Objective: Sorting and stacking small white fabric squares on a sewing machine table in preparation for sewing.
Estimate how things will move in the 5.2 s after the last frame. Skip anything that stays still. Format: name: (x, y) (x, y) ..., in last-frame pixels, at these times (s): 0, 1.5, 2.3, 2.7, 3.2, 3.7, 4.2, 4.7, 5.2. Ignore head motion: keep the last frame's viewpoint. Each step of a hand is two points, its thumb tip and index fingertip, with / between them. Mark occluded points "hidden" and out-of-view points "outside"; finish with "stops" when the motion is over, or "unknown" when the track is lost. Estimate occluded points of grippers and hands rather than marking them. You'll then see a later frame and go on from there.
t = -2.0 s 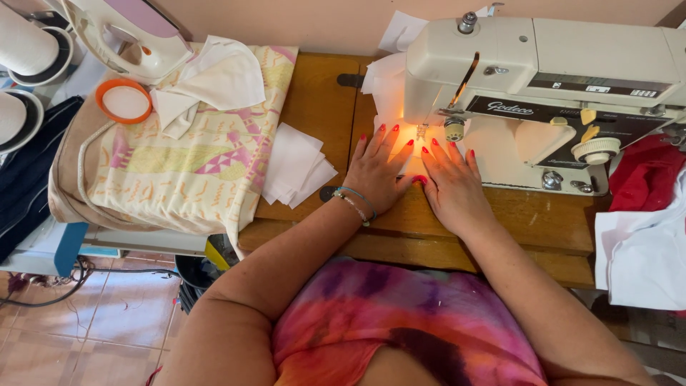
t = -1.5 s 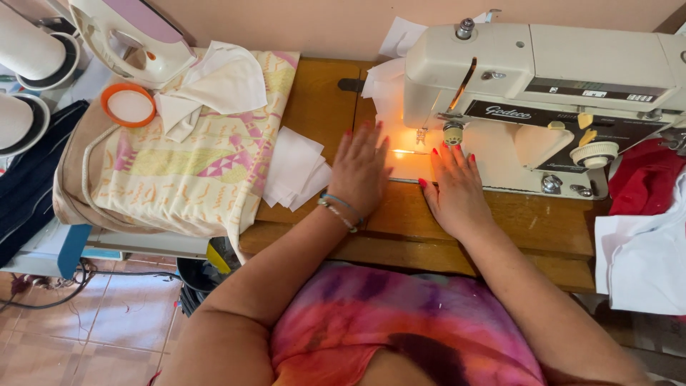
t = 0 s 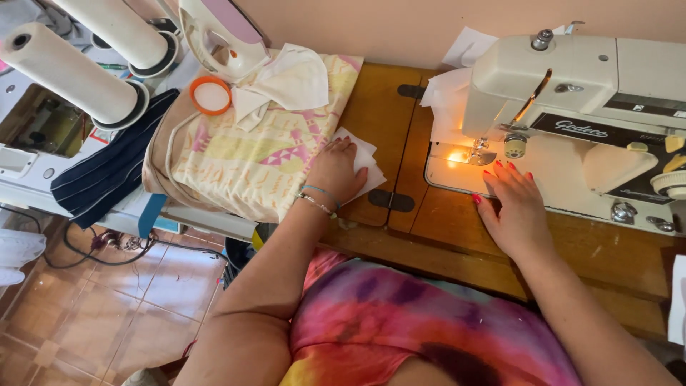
small white fabric square: (356, 163) (499, 197) (515, 186) (502, 188) (500, 185) (501, 180) (501, 176) (503, 171) (503, 166)
small white fabric square: hidden (359, 163) (455, 184) (448, 182) (449, 177) (449, 173) (447, 169) (448, 164) (450, 156)
left hand: (366, 171)/(355, 146) (368, 169)/(356, 148) (478, 215)/(478, 187) (467, 192)/(470, 164) (470, 188)/(472, 162) (471, 184)/(473, 159) (466, 181)/(474, 160) (460, 177)/(472, 165) (461, 183)/(466, 166)
right hand: (478, 198)/(485, 177) (514, 192)/(511, 176) (513, 196)/(517, 163) (474, 199)/(483, 176) (478, 193)/(481, 175) stops

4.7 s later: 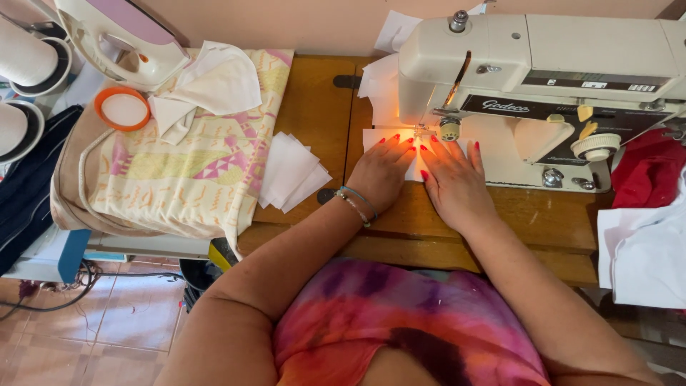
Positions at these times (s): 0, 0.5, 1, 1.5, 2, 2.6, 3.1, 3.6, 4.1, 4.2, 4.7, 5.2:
small white fabric square: (442, 154) (441, 149) (440, 137) (443, 131) hidden hidden hidden hidden hidden hidden hidden hidden
small white fabric square: (390, 153) (391, 146) (390, 133) (382, 117) stops
small white fabric square: hidden hidden hidden hidden hidden (292, 171) (293, 173) (379, 178) (407, 192) (407, 192) (421, 197) (441, 206)
small white fabric square: hidden hidden hidden hidden hidden hidden hidden hidden (398, 195) (398, 195) (413, 198) (418, 203)
left hand: (404, 165)/(414, 151) (406, 170)/(408, 153) (410, 175)/(402, 142) (336, 156)/(325, 126) (306, 179)/(293, 149) (296, 177)/(290, 153) (284, 183)/(292, 157) (391, 201)/(400, 173) (418, 313)/(429, 289) (421, 309)/(418, 304) (402, 204)/(382, 185) (398, 192)/(393, 197)
right hand: (423, 173)/(424, 154) (423, 176)/(425, 157) (418, 178)/(428, 152) (418, 179)/(427, 153) (420, 179)/(429, 159) (425, 185)/(428, 165) (424, 185)/(428, 167) (395, 216)/(397, 175) (439, 185)/(448, 158) (444, 211)/(440, 198) (426, 201)/(452, 185) (442, 209)/(454, 196)

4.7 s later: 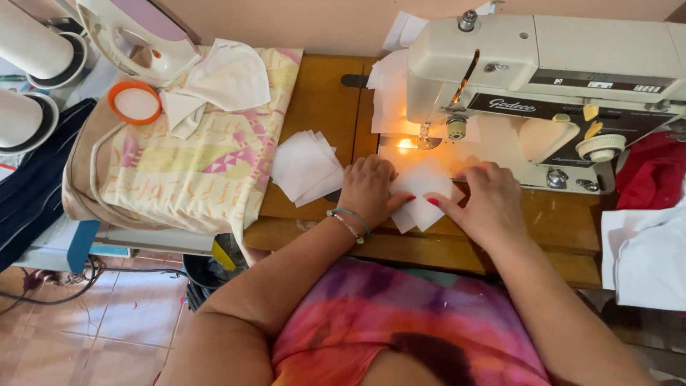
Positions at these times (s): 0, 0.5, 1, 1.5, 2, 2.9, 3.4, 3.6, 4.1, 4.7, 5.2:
small white fabric square: (429, 192) (448, 201) (500, 180) (451, 165) (450, 165) (449, 163) (452, 160) (451, 158) (450, 150) (451, 145) (450, 138)
small white fabric square: (420, 193) (425, 197) (423, 167) (404, 164) (404, 166) (404, 162) (405, 158) (405, 156) (404, 150) (404, 142) (403, 134)
left hand: (409, 199)/(389, 180) (405, 186)/(401, 191) (388, 159)/(390, 169) (427, 169)/(420, 146) (412, 167)/(417, 155) (411, 171)/(425, 152) (418, 168)/(425, 146) (416, 164)/(420, 144) (418, 170)/(422, 159) (416, 172)/(418, 156) (422, 178)/(413, 149)
right hand: (433, 196)/(459, 180) (449, 205)/(461, 192) (520, 184)/(533, 171) (435, 176)/(437, 162) (435, 181)/(436, 165) (433, 181)/(438, 163) (437, 178)/(439, 161) (439, 174)/(438, 160) (438, 182)/(432, 165) stops

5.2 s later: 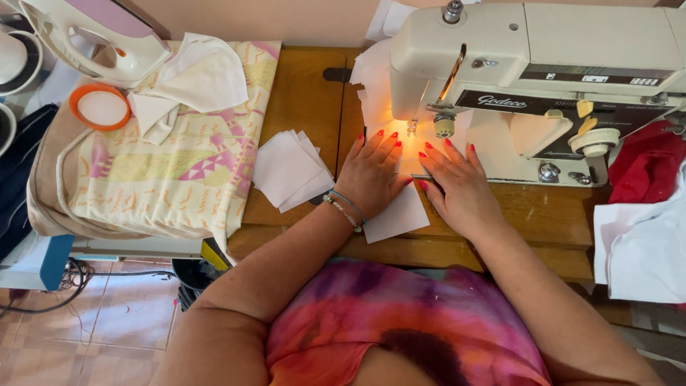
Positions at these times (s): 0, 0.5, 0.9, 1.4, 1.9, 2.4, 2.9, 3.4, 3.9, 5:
small white fabric square: (389, 132) (388, 124) (385, 119) (379, 109) stops
small white fabric square: (394, 211) (394, 211) (394, 211) (396, 198) (395, 196) (420, 170) (425, 169) (439, 161) (428, 170) (436, 160)
small white fabric square: hidden hidden hidden hidden (294, 167) (292, 170) (292, 170) (383, 172) (383, 164) (384, 158)
left hand: (410, 178)/(400, 147) (412, 174)/(395, 139) (413, 176)/(389, 132) (373, 162)/(368, 131) (303, 174)/(288, 151) (294, 197)/(291, 157) (294, 178)/(290, 154) (403, 203)/(401, 166) (393, 167)/(399, 149) (409, 174)/(411, 145)
right hand: (422, 183)/(423, 161) (422, 182)/(428, 155) (421, 182)/(435, 148) (410, 211)/(401, 187) (410, 214)/(402, 198) (445, 177)/(437, 164) (446, 176)/(438, 163) (457, 168)/(447, 162) (442, 180)/(442, 173) (422, 179)/(420, 161)

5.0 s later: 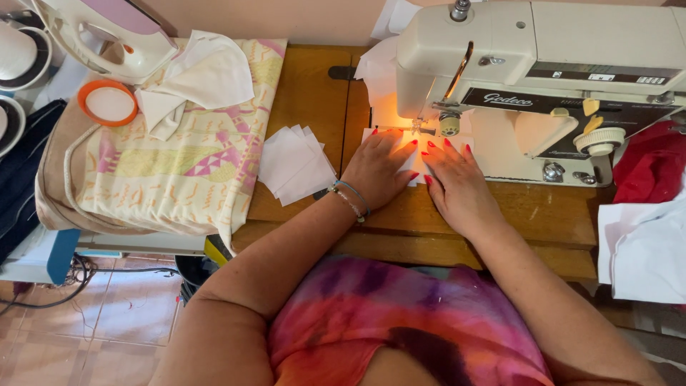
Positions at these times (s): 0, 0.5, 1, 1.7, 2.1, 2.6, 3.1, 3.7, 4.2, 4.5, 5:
small white fabric square: (442, 159) (442, 155) (441, 149) (443, 138) (444, 132) (444, 125) (444, 121) hidden hidden hidden hidden
small white fabric square: (389, 157) (388, 154) (387, 147) (388, 131) (387, 125) (386, 118) (384, 112) stops
small white fabric square: hidden hidden hidden hidden hidden hidden hidden (300, 167) (291, 168) (390, 198) (434, 196)
left hand: (414, 173)/(416, 144) (416, 169)/(415, 142) (410, 168)/(412, 154) (406, 174)/(403, 148) (409, 175)/(403, 140) (411, 175)/(402, 134) (411, 173)/(398, 124) (306, 177)/(294, 147) (274, 159)/(284, 148) (392, 242)/(399, 219) (314, 184)/(311, 168)
right hand: (427, 178)/(426, 160) (429, 174)/(427, 157) (434, 179)/(422, 160) (423, 178)/(429, 156) (423, 177)/(431, 150) (419, 174)/(433, 143) (423, 166)/(441, 134) (429, 173)/(432, 162) (425, 182)/(418, 175) (401, 198)/(391, 190) (448, 190)/(458, 174)

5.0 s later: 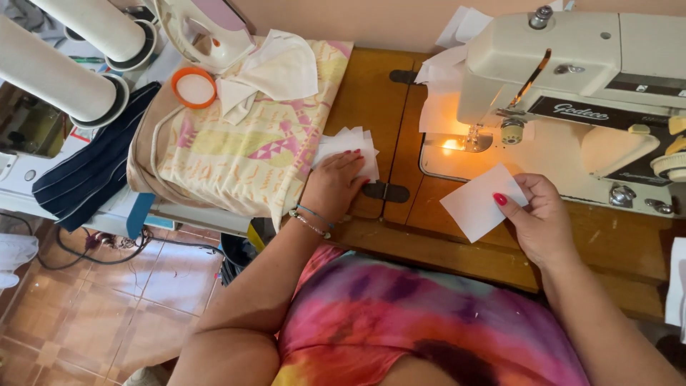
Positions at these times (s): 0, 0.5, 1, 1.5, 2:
small white fabric square: (485, 203) (483, 203) (486, 202) (485, 181) (490, 172)
small white fabric square: (346, 158) (349, 157) (415, 160) (441, 167) (439, 162)
left hand: (364, 178)/(363, 162) (354, 181)/(362, 165) (417, 180)/(432, 161) (458, 170)/(463, 150) (459, 167)/(463, 150)
right hand: (500, 198)/(513, 183) (499, 198)/(506, 184) (502, 190)/(505, 167) (506, 166)/(510, 148) (473, 175)/(475, 158)

